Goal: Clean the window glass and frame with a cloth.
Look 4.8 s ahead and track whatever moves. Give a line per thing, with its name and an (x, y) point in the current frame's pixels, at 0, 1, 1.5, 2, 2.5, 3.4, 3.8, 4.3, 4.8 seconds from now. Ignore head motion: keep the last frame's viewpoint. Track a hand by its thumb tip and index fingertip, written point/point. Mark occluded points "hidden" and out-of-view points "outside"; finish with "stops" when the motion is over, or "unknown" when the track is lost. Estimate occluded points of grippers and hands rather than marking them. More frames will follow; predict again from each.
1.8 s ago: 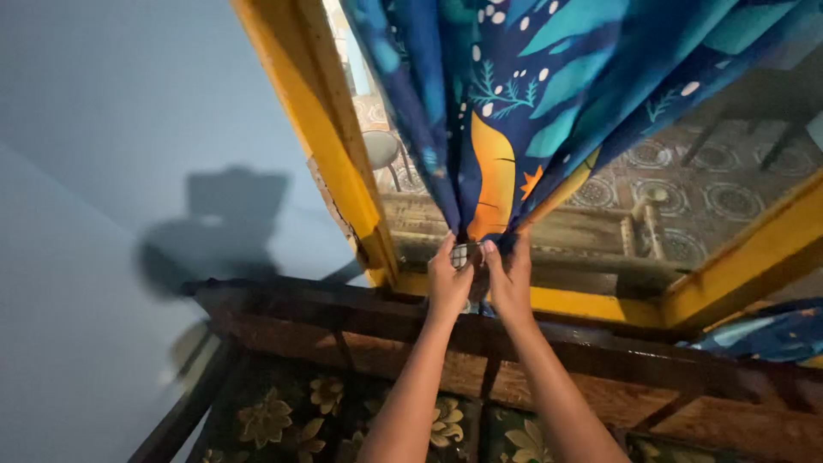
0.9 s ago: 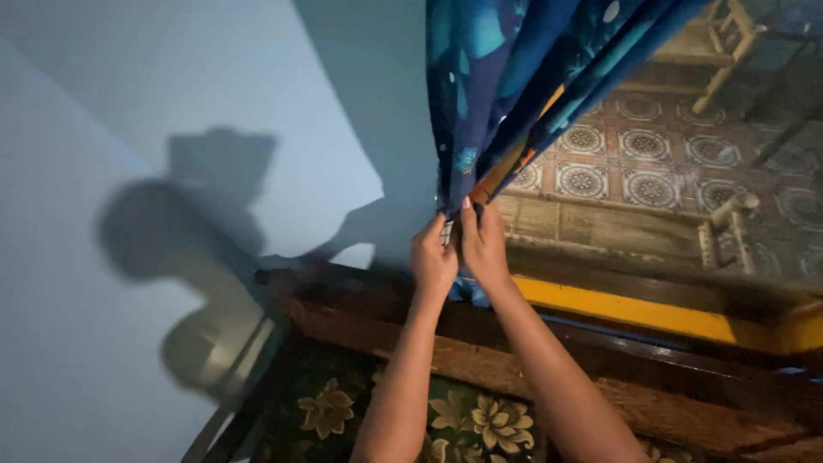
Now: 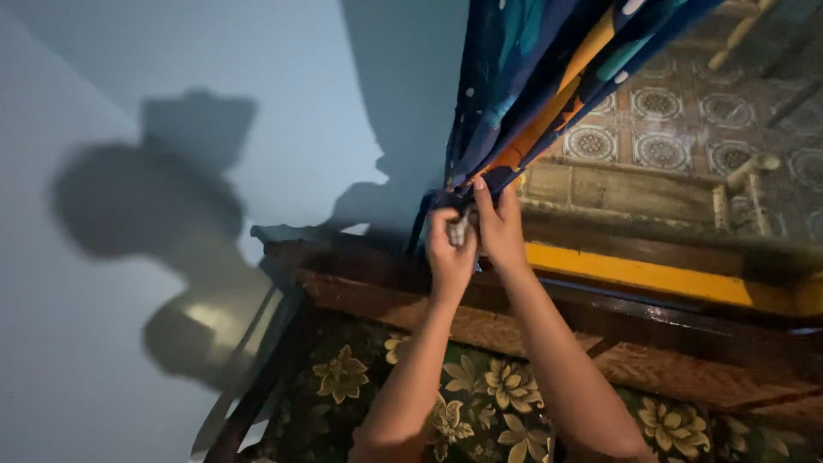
grey checkered cloth: (458, 230) (563, 298) (760, 405) outside outside outside outside outside outside
blue patterned curtain: (534, 84) (729, 78) stops
left hand: (471, 224)/(459, 215) (571, 272)/(572, 269) (743, 375)/(737, 328) outside/(819, 391) outside outside outside/(818, 254) (818, 255)/(817, 228) outside
right hand: (480, 182)/(480, 178) (595, 274)/(614, 242) (770, 419)/(793, 390) outside outside outside outside outside outside

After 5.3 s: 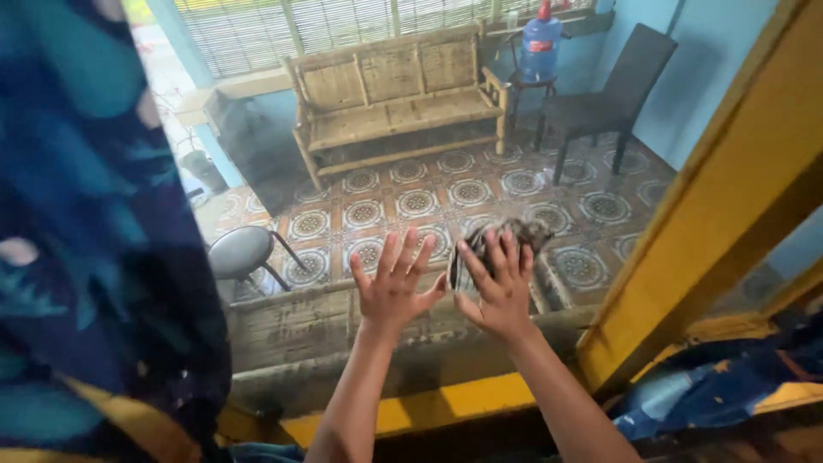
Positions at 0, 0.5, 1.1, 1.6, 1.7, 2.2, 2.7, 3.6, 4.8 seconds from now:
grey checkered cloth: (498, 251) (497, 235) (521, 237) (501, 238) (511, 256) (558, 210) (553, 216) (558, 216) (567, 215)
right hand: (459, 288)/(463, 248) (467, 268)/(454, 240) (488, 277)/(483, 250) (467, 273)/(458, 241) (484, 288)/(473, 261) (507, 251)/(515, 207) (505, 254)/(512, 212) (505, 261)/(517, 212) (516, 244)/(536, 199)

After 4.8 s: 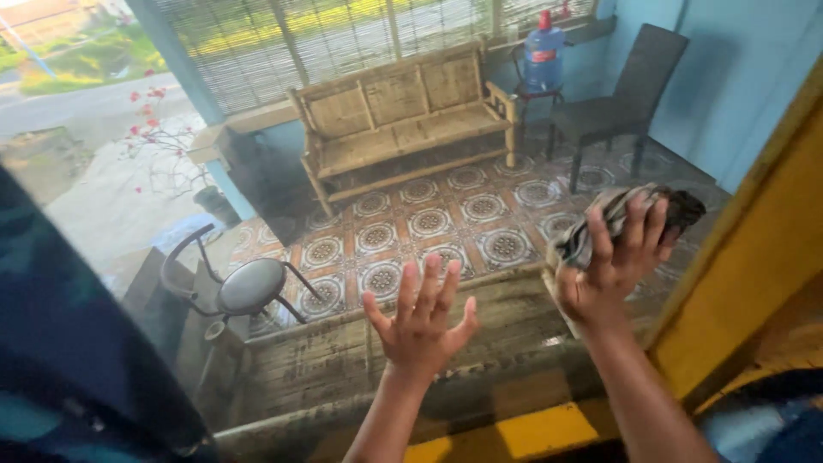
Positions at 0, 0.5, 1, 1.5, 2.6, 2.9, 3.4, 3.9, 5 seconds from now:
grey checkered cloth: (624, 225) (618, 236) (610, 252) (572, 256) (569, 219) (618, 212) (573, 236) (537, 223) (531, 292)
left hand: (470, 297)/(454, 261) (467, 298)/(449, 261) (471, 300)/(454, 262) (471, 297)/(455, 260) (472, 295)/(455, 261) (472, 293)/(453, 258) (477, 294)/(456, 258) (471, 295)/(453, 262) (474, 314)/(452, 275)
right hand: (561, 264)/(581, 209) (565, 268)/(576, 224) (556, 287)/(552, 248) (541, 302)/(529, 273) (538, 257)/(521, 238) (588, 263)/(597, 207) (555, 282)/(543, 235) (502, 272)/(508, 211) (517, 322)/(499, 291)

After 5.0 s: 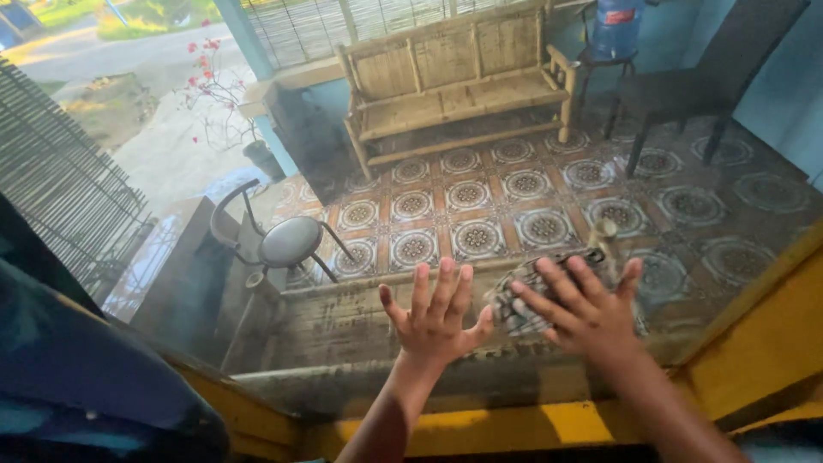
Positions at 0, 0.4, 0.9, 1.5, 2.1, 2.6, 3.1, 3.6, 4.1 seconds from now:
grey checkered cloth: (553, 291) (620, 236) (527, 255) (487, 246) (461, 282) (464, 264) (409, 247) (358, 266) (443, 300)
left hand: (488, 307)/(468, 265) (483, 316)/(460, 266) (549, 301)/(532, 252) (520, 267)/(518, 228) (512, 300)/(491, 258) (503, 278)/(466, 240) (474, 254)/(426, 218) (403, 257)/(329, 241) (486, 319)/(463, 278)
right hand: (534, 319)/(518, 286) (562, 279)/(576, 213) (549, 314)/(539, 255) (565, 266)/(571, 228) stops

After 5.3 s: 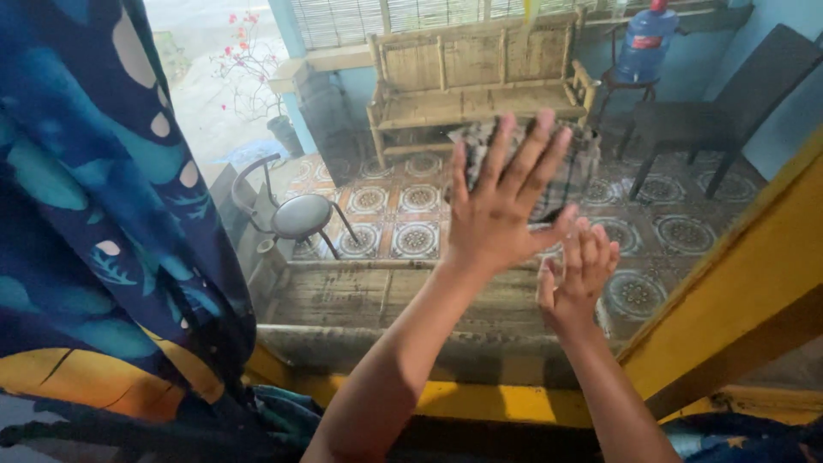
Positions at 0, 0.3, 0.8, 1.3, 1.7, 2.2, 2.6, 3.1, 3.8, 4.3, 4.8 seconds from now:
grey checkered cloth: (525, 167) (568, 191) (649, 196) (657, 214) (625, 238) (587, 225) (615, 198) (647, 198) (613, 212) (650, 217) (640, 227)
left hand: (576, 208)/(564, 137) (576, 234)/(602, 187) (528, 225)/(539, 189) (520, 230)/(519, 194) (526, 235)/(522, 194) (535, 236)/(523, 195) (533, 231)/(526, 190) (530, 230)/(524, 190) (530, 237)/(524, 196) (534, 240)/(529, 197) (527, 239)/(522, 199)
right hand: (545, 261)/(564, 233) (567, 276)/(590, 238) (618, 223)/(633, 202) (613, 240)/(629, 225) (602, 248)/(630, 222) (566, 251)/(584, 238) (602, 216)/(614, 188) (607, 239)/(630, 206) (581, 237)/(610, 212) (606, 253)/(650, 232) (601, 255)/(640, 222)

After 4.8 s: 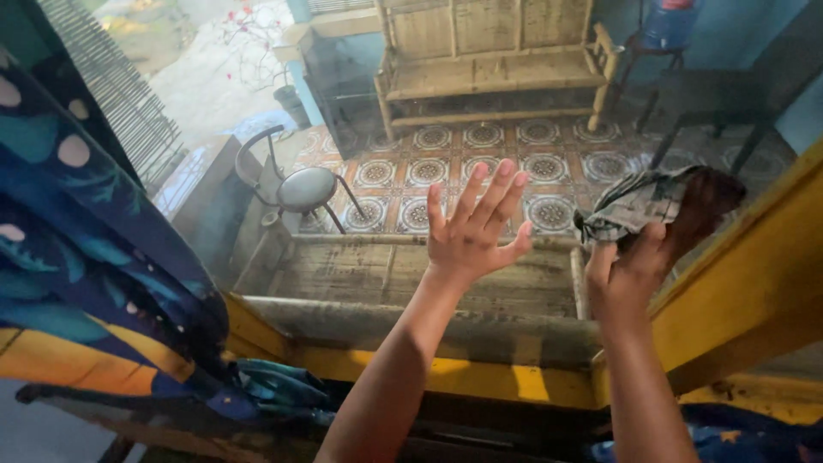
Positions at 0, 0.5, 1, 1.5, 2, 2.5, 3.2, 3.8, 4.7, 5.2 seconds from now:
grey checkered cloth: (653, 206) (646, 225) (584, 255) (538, 273) (520, 270) (515, 256) (548, 267) (588, 266) (544, 261) (579, 240)
left hand: (526, 216)/(522, 172) (522, 223)/(518, 181) (494, 250)/(478, 213) (460, 275)/(442, 238) (467, 284)/(439, 233) (465, 286)/(440, 236) (470, 286)/(444, 237) (469, 281)/(449, 240) (486, 269)/(484, 232) (484, 267)/(484, 236)
right hand: (607, 235)/(654, 200) (610, 254)/(618, 235) (555, 279)/(572, 257) (521, 290)/(533, 273) (508, 288)/(521, 274) (505, 275)/(516, 256) (525, 289)/(539, 274) (568, 289)/(584, 257) (539, 280)/(550, 249) (564, 269)/(583, 235)

